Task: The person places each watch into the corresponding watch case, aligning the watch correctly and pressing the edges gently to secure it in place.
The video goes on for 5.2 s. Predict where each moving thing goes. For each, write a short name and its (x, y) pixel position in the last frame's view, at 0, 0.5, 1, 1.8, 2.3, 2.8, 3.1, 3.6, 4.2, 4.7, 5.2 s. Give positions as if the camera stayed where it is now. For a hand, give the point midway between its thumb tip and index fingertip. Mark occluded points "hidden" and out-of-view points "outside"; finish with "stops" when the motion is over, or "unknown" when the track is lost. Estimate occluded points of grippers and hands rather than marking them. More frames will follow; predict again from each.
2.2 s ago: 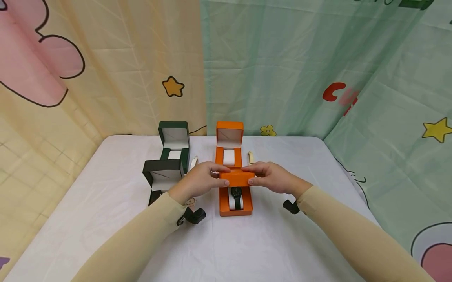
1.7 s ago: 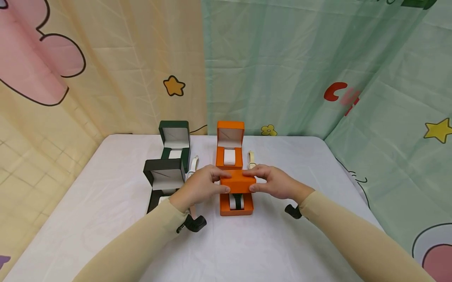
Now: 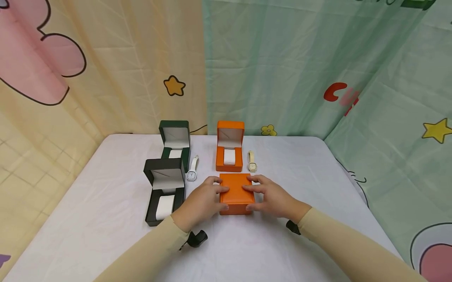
left hand: (228, 199) (228, 197) (229, 193) (229, 193) (229, 193) (209, 185) (178, 187) (158, 202) (159, 207) stops

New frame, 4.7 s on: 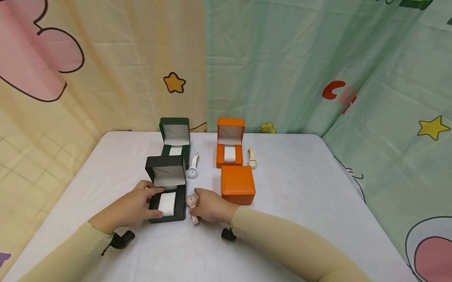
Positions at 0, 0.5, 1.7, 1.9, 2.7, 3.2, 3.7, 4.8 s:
pink wristwatch: (191, 201) (191, 202) (192, 199) (193, 198) (193, 194) (192, 195) (191, 193) (209, 168)
white watch cushion: (167, 204) (167, 204) (167, 204) (167, 204) (167, 202) (166, 200) (165, 199) (186, 179)
left hand: (161, 204) (163, 205) (163, 206) (164, 206) (163, 203) (162, 201) (160, 200) (181, 180)
right hand: (190, 203) (188, 206) (188, 203) (188, 202) (188, 198) (188, 197) (187, 196) (203, 168)

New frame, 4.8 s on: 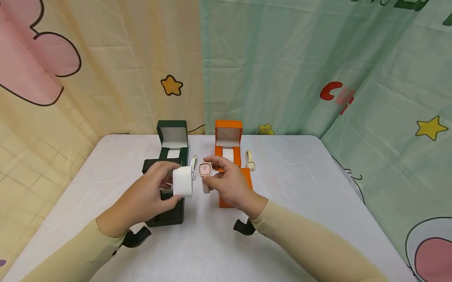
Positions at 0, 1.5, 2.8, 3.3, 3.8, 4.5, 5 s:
pink wristwatch: (206, 170) (217, 151) stops
white watch cushion: (182, 182) (205, 159) (208, 157) stops
left hand: (178, 183) (200, 159) (202, 157) stops
right hand: (200, 171) (212, 151) (214, 149) (215, 150) stops

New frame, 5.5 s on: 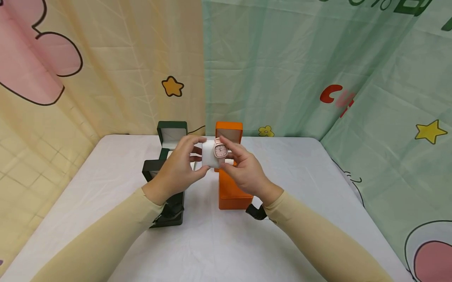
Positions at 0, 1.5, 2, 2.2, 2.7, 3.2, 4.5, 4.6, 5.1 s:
right hand: (218, 151) (216, 154) (216, 155) (216, 155) (214, 155) stops

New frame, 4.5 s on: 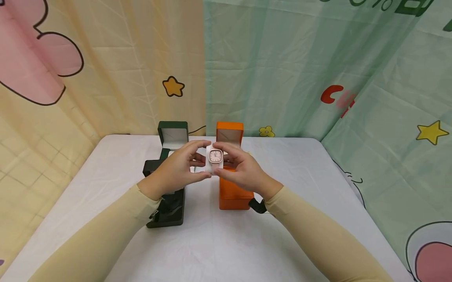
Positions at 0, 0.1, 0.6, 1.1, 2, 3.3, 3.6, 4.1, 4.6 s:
pink wristwatch: (215, 157) (215, 157) (215, 157) (210, 159) (188, 180) (167, 197) (166, 198) (165, 198) (163, 200)
white watch cushion: (215, 158) (215, 158) (213, 158) (209, 161) (187, 183) (166, 201) (166, 202) (165, 204) (163, 205)
left hand: (210, 160) (210, 160) (209, 160) (203, 162) (181, 183) (162, 203) (161, 203) stops
right hand: (211, 159) (211, 159) (212, 157) (212, 162) (191, 183) (169, 201) (169, 202) (168, 205) (166, 208)

